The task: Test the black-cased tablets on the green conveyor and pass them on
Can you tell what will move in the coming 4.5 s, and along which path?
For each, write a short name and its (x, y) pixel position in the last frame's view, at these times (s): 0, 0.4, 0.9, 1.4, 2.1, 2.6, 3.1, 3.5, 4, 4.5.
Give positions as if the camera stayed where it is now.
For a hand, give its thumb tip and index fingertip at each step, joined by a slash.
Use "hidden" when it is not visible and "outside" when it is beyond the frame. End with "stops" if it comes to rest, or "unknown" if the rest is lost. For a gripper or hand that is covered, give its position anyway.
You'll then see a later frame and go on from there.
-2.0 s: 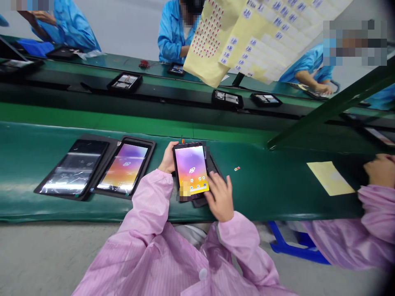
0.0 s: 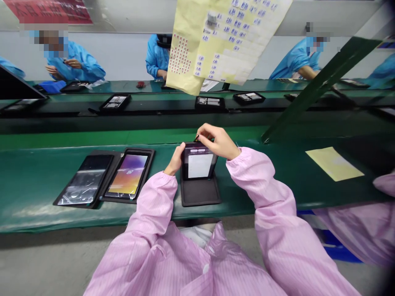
black tablet with colourful screen: (199, 162) (193, 160) (195, 167) (199, 174) (200, 188) (198, 128) (198, 128) (205, 122) (228, 123) (228, 123)
black tablet tray: (200, 184) (200, 184) (200, 184) (200, 184) (201, 189) (198, 131) (198, 131) (205, 125) (231, 125) (231, 125)
black tablet with colourful screen: (128, 173) (128, 173) (128, 173) (128, 173) (128, 173) (120, 175) (134, 174) (176, 188) (192, 187) (192, 192)
black tablet tray: (130, 176) (130, 176) (130, 176) (130, 176) (130, 176) (124, 177) (138, 176) (178, 191) (194, 191) (193, 199)
small orange test plug: (197, 138) (208, 151) (218, 162) (220, 189) (221, 191) (186, 180) (155, 171) hidden hidden hidden
left hand: (184, 143)/(191, 144) (178, 143)/(191, 146) (177, 150)/(188, 153) (184, 160)/(188, 162) (203, 222)/(184, 189) (152, 146)/(143, 148) (122, 165)/(117, 171) (160, 175)/(159, 178) (184, 163)/(179, 163) (182, 168)/(180, 167)
right hand: (197, 136)/(198, 137) (205, 175)/(200, 175) (223, 162)/(221, 161) (224, 188)/(222, 189) (223, 191)/(223, 190) (204, 140)/(203, 142) (156, 163)/(156, 166) (206, 131)/(208, 130) (206, 166)/(205, 169) (204, 190)/(201, 191)

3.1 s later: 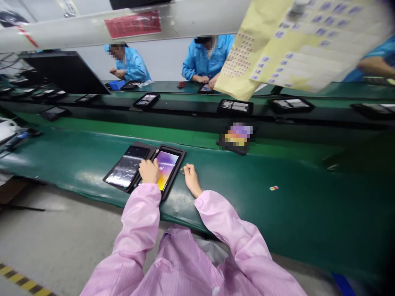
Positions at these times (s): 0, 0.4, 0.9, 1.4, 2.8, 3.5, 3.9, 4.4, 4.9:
black tablet with colourful screen: (237, 136) (248, 131) (308, 141) stops
black tablet tray: (236, 139) (247, 135) (309, 143) stops
black tablet with colourful screen: (164, 169) (202, 195) (221, 200) (219, 205) (219, 174) (218, 187) (216, 188) (217, 190) (210, 169)
black tablet tray: (167, 172) (202, 198) (221, 204) (219, 213) stops
small orange test plug: (183, 172) hidden hidden hidden (257, 173) (214, 163) (211, 166) (210, 164) (201, 141)
left hand: (156, 160)/(151, 164) (188, 178)/(186, 180) (214, 172)/(209, 170) (211, 177)/(209, 174) (198, 146)/(207, 149) (204, 158)/(207, 160) (204, 160)/(206, 164) (204, 157)/(205, 161) (191, 153)/(207, 155)
right hand: (186, 164)/(184, 167) (245, 140)/(248, 139) (240, 182)/(237, 184) (235, 209)/(231, 209) (265, 175)/(263, 174) (220, 162)/(216, 163) (216, 166)/(214, 169) (213, 165)/(208, 163) (229, 204)/(231, 189)

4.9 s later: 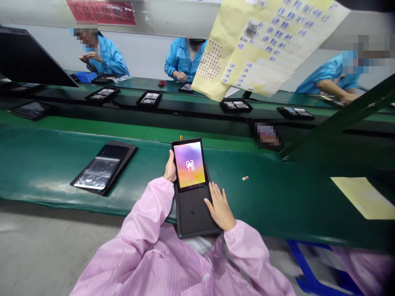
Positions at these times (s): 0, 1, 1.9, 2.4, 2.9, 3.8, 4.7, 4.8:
black tablet with colourful screen: (189, 164) (202, 169) (195, 161) (194, 164) (195, 164) (196, 165) (200, 170) (200, 170)
small orange test plug: (181, 138) (197, 143) (181, 145) (179, 146) (181, 145) (185, 141) (193, 143) (194, 144)
left hand: (172, 150)/(187, 152) (187, 152)/(203, 155) (176, 158)/(189, 156) (176, 159)/(189, 157) unknown
right hand: (208, 196)/(210, 182) (202, 194)/(197, 184) (187, 170)/(198, 156) (182, 178)/(188, 166) (176, 187)/(189, 171) (203, 168)/(203, 156) (193, 191)/(196, 174) unknown

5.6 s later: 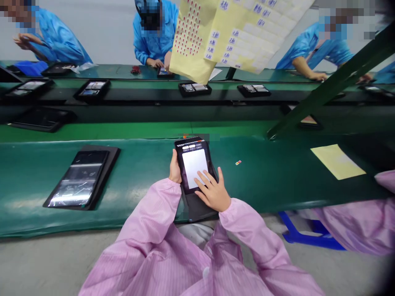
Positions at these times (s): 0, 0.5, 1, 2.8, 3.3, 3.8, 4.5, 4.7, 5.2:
black tablet with colourful screen: (194, 165) (196, 166) (194, 165) (199, 160) (198, 160) (197, 179) (200, 164) (197, 125) (225, 114)
black tablet tray: (201, 197) (201, 197) (201, 197) (201, 197) (201, 197) (201, 197) (200, 167) (196, 128) (226, 117)
black tablet in black tray: (43, 118) (43, 118) (43, 118) (43, 118) (43, 118) (43, 118) (43, 118) (43, 118) (95, 113)
small orange test plug: (185, 136) (189, 136) (185, 137) (198, 143) (197, 143) (228, 146) (233, 165) stops
left hand: (174, 150)/(193, 149) (178, 148)/(196, 148) (175, 149)/(192, 149) (181, 159)/(188, 169) (179, 159)/(190, 161) (178, 166)/(190, 170) (197, 191)/(181, 164) (177, 141)/(160, 129) (114, 119)/(109, 121)
right hand: (195, 193)/(193, 180) (209, 163)/(204, 151) (203, 179)/(199, 166) (200, 147)/(199, 148) (200, 147)/(200, 147) (230, 140)/(230, 144) (206, 182)/(218, 163) (202, 141)/(215, 130) (188, 165)/(189, 157)

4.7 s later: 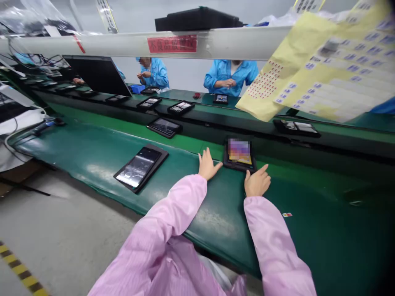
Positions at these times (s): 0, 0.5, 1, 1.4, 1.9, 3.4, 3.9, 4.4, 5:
black tablet with colourful screen: (239, 152) (369, 183) stops
black tablet tray: (239, 155) (370, 187) stops
black tablet with glossy film: (139, 166) (139, 166) (139, 166) (139, 166) (139, 166) (229, 216) (240, 193) (246, 203) (245, 199)
flat black pad: (143, 168) (143, 168) (143, 168) (143, 168) (143, 168) (231, 226) (228, 231) stops
black tablet in black tray: (165, 127) (167, 124) (120, 145) (121, 153) (152, 173) (161, 176) stops
left hand: (219, 162)/(207, 147) (174, 129)/(169, 130) (105, 145)/(101, 146) (100, 158)/(106, 153) (129, 179)/(133, 171) (225, 194)/(210, 178) (221, 167)/(224, 163) (255, 178)/(255, 179) (252, 168)/(248, 167)
right hand: (246, 171)/(264, 165) (223, 189)/(226, 182) (222, 189)/(226, 182) (222, 189)/(226, 182) (223, 187)/(225, 179) (243, 210)/(244, 198) (259, 207)/(266, 188) (251, 212)/(266, 195) (242, 233)/(234, 220)

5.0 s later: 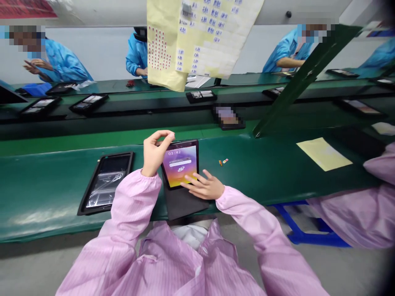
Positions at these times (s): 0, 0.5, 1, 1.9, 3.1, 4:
small orange test plug: (220, 163) (221, 162) (217, 159) (172, 151) (171, 139) (173, 136)
left hand: (174, 136)/(173, 137) (168, 138)/(165, 139) (165, 142)/(163, 144) (162, 146)/(163, 147) (153, 135)/(168, 139) (161, 146)/(179, 144)
right hand: (193, 191)/(185, 185) (220, 155)/(220, 154) (219, 145)/(219, 147) (168, 148)/(173, 148) (188, 136)/(186, 129) (190, 137)/(189, 133)

